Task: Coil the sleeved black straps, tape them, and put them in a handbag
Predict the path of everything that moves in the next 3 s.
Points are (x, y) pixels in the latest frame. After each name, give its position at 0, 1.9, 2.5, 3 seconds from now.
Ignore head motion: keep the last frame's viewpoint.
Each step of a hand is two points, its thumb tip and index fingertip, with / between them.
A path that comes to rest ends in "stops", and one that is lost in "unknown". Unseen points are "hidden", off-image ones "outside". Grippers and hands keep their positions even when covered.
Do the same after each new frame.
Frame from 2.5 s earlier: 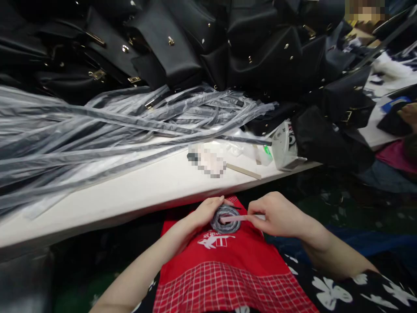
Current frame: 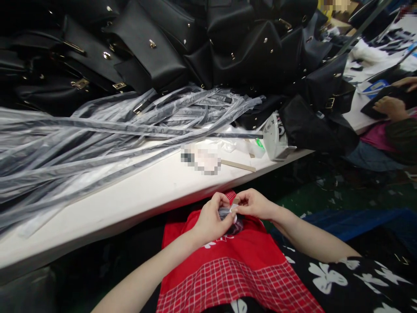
black strap in clear sleeve: (231, 220) (243, 187) (232, 184) (229, 186)
white paper strip: (233, 213) (241, 189) (234, 185) (231, 186)
left hand: (236, 212)/(229, 205) (245, 186)/(240, 182) (237, 184)/(231, 180) (231, 181)/(228, 179)
right hand: (232, 211)/(233, 211) (296, 151)/(293, 157) (238, 188)/(242, 194) (232, 189)/(238, 193)

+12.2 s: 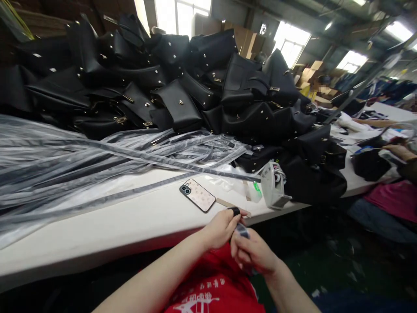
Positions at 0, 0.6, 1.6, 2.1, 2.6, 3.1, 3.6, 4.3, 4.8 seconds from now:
black strap in clear sleeve: (241, 230) (223, 246) (242, 242) (219, 193) (215, 218) (218, 213) (220, 204) (217, 223) (219, 256)
left hand: (244, 213)/(250, 219) (220, 202)/(233, 208) (231, 221)/(235, 269) (194, 176)/(205, 186) (208, 193)/(213, 196) (211, 198)/(214, 229) (224, 201)/(224, 205) (209, 201)/(219, 221) (223, 230)/(225, 228)
right hand: (234, 238)/(231, 260) (213, 282)/(212, 299) (249, 250)/(245, 227) (245, 235)/(240, 228) (242, 265)/(231, 276) (245, 239)/(239, 239) (237, 237)/(233, 258) unknown

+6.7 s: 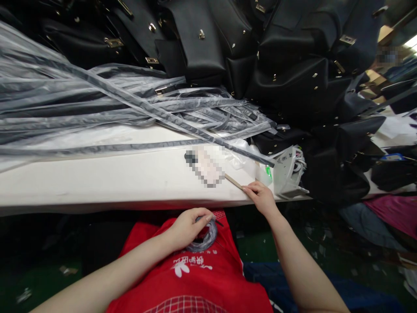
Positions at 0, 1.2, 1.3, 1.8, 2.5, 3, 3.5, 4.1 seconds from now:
black strap in clear sleeve: (203, 235) (201, 241) (202, 239) (198, 244) (204, 247) (200, 246) (204, 245) (204, 245)
white paper strip: (236, 183) (220, 237) (219, 250) (210, 235) (216, 228) (211, 223) (213, 229) (210, 235)
left hand: (213, 216)/(216, 222) (209, 212)/(214, 224) (210, 211)/(215, 224) (208, 215)/(214, 229) (213, 238)/(211, 244) (207, 230)/(204, 235) (213, 238)/(207, 228) (209, 243)/(208, 229)
right hand: (244, 188)/(242, 189) (233, 234)/(239, 241) (226, 251)/(235, 259) (209, 237)/(211, 233) (209, 221)/(209, 231) (214, 224)/(208, 233) (210, 236)/(210, 234) (215, 236)/(205, 231)

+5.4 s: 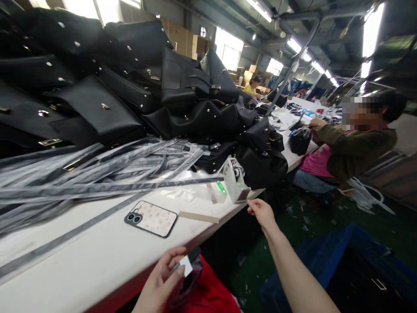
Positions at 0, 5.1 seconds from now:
left hand: (186, 263)/(185, 252) outside
right hand: (247, 200)/(249, 207) (264, 249)/(269, 238)

